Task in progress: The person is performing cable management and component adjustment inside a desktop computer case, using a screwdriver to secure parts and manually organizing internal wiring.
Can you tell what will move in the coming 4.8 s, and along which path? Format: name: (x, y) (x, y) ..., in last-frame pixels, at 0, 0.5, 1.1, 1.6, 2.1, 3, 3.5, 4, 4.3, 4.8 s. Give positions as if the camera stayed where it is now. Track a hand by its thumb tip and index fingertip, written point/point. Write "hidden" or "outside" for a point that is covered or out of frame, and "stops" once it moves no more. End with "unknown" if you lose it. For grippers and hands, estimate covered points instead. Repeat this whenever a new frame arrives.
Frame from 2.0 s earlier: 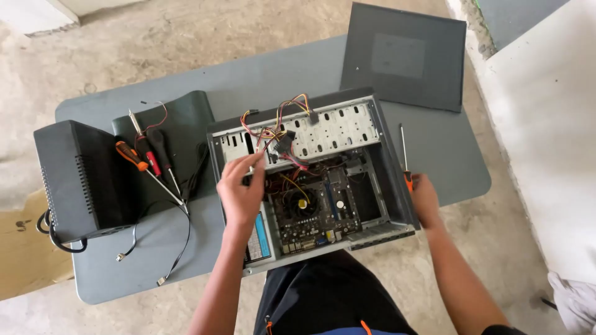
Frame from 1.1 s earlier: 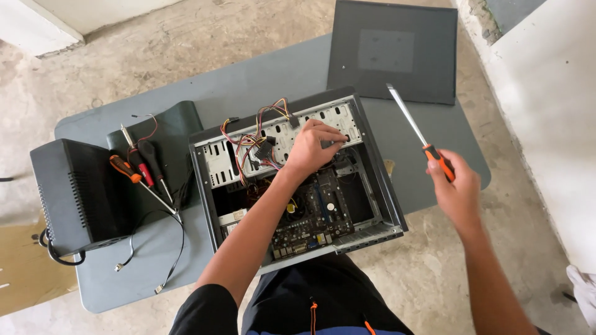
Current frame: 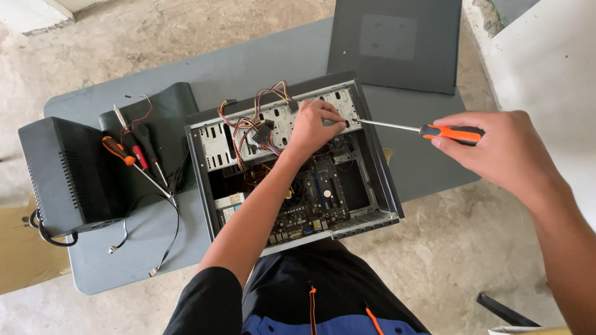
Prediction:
long screwdriver with orange and black handle: (425, 130) (414, 123) (414, 120) (425, 112) (444, 107) (411, 156) stops
left hand: (344, 124)/(344, 123) (343, 128)/(342, 126) (341, 123)/(343, 124) (338, 122)/(348, 115) (335, 119)/(345, 113) (330, 171)/(323, 155) (323, 174)/(323, 170) (320, 177)/(322, 174) stops
right hand: (439, 142)/(438, 129) (428, 131)/(424, 124) (428, 128)/(424, 119) (441, 119)/(436, 111) (447, 128)/(454, 124) (418, 154)/(428, 146) (366, 180)/(357, 174) (347, 158)/(348, 156) (342, 148)/(344, 148) (335, 146)/(340, 146)

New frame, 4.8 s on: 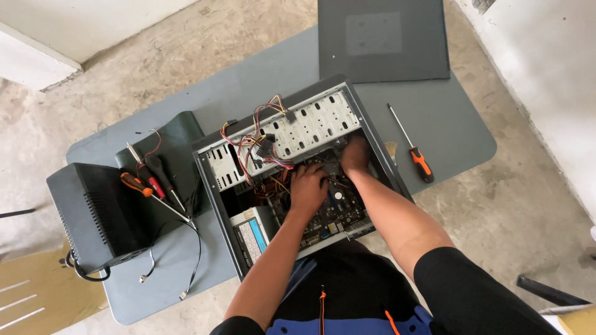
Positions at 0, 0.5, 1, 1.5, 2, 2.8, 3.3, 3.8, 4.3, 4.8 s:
left hand: (326, 181)/(327, 177) (325, 183)/(328, 175) (326, 181)/(328, 174) (327, 181)/(328, 175) (327, 182)/(329, 174) (356, 143)/(332, 153) (353, 147)/(339, 156) stops
right hand: (338, 147)/(342, 146) (337, 155)/(344, 153) (342, 151)/(345, 150) (340, 147)/(344, 146) (338, 144)/(341, 146) (355, 191)/(351, 192) (372, 196)/(359, 198) (358, 191)/(351, 188) (359, 194)/(350, 191) (357, 195)/(348, 192)

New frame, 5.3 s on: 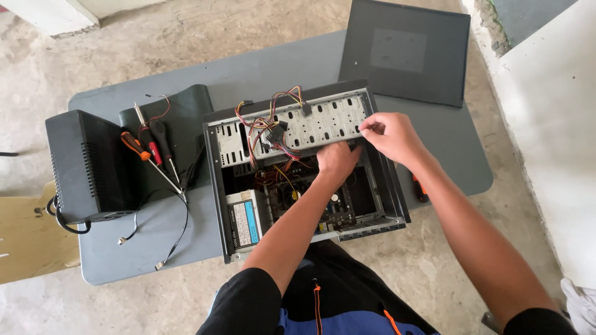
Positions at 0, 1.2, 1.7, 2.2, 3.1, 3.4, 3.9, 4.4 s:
long screwdriver with orange and black handle: (419, 189) (419, 189) (419, 189) (412, 166) (417, 111) (408, 110) stops
left hand: (364, 151)/(348, 157) (364, 150)/(348, 154) (363, 150)/(347, 154) (346, 133)/(347, 126) (352, 133)/(353, 132) stops
right hand: (367, 131)/(362, 128) (356, 130)/(353, 127) (394, 101)/(392, 99) (412, 179)/(425, 179) (435, 95)/(439, 101) (427, 93)/(433, 100) stops

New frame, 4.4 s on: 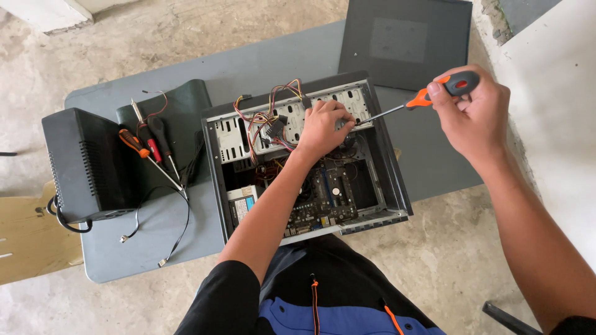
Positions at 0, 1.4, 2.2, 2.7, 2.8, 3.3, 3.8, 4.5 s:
long screwdriver with orange and black handle: (417, 100) (424, 101) (420, 100) (423, 98) (423, 97) (418, 99) (416, 101) (402, 92)
right hand: (435, 84)/(440, 90) (435, 84)/(441, 90) (431, 84)/(437, 88) (436, 81)/(441, 87) (435, 80)/(440, 86) (431, 82)/(437, 89) (426, 85)/(434, 88) (391, 81)/(459, 83)

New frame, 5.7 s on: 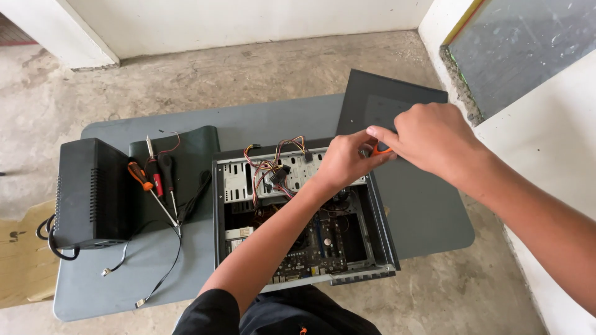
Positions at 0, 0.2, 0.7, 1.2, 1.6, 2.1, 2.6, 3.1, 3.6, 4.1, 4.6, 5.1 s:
long screwdriver with orange and black handle: (377, 149) (382, 148) (378, 150) (380, 150) (380, 155) (378, 159) (369, 161) (375, 161) (448, 151) (405, 207) (398, 212) (395, 213)
left hand: (388, 156)/(383, 139) (390, 161)/(381, 161) (392, 158)/(369, 159) (388, 160)/(377, 159) (389, 164)/(377, 161) (351, 199)/(354, 174) (350, 199)/(354, 176) (349, 198)/(356, 175) (349, 200)/(357, 163) (341, 201)/(355, 169) (315, 231)/(321, 206) (321, 232)/(321, 227)
right hand: (376, 136)/(414, 146) (387, 147)/(397, 138) (373, 129)/(419, 154) (386, 155)/(394, 144) (388, 158)/(400, 153) (390, 159)/(383, 144) (374, 143)/(393, 150) (381, 162)/(394, 162) (457, 169)/(475, 190) (402, 218)/(410, 221) (399, 228)/(414, 227) (423, 257)/(436, 257)

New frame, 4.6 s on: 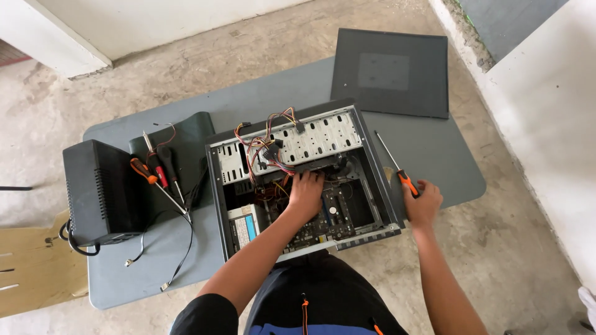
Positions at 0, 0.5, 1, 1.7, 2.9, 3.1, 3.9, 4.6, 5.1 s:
long screwdriver with orange and black handle: (399, 169) (387, 178) stops
bundle of thin front-panel wires: hidden (333, 201) (309, 197) (309, 201) (311, 179) (323, 182) (321, 180) (335, 172) (331, 182)
black motherboard power connector with multicolored cable: (271, 152) (271, 152) (268, 153) (274, 164) (229, 187) (238, 192) (222, 189) stops
left hand: (318, 200)/(321, 174) (320, 199)/(320, 194) (285, 181)/(269, 175) (287, 191)/(281, 198) (238, 196)/(237, 204) (242, 199)/(240, 210) (228, 195)/(227, 196) (223, 195)/(224, 193) (227, 194)/(229, 196)
right hand: (403, 186)/(418, 183) (428, 211)/(442, 209) (325, 202)/(325, 199) (313, 214)/(321, 207) (317, 191)/(321, 190) (334, 197)/(340, 196) (339, 197)/(339, 194) (368, 181)/(365, 170) (355, 191)/(358, 174)

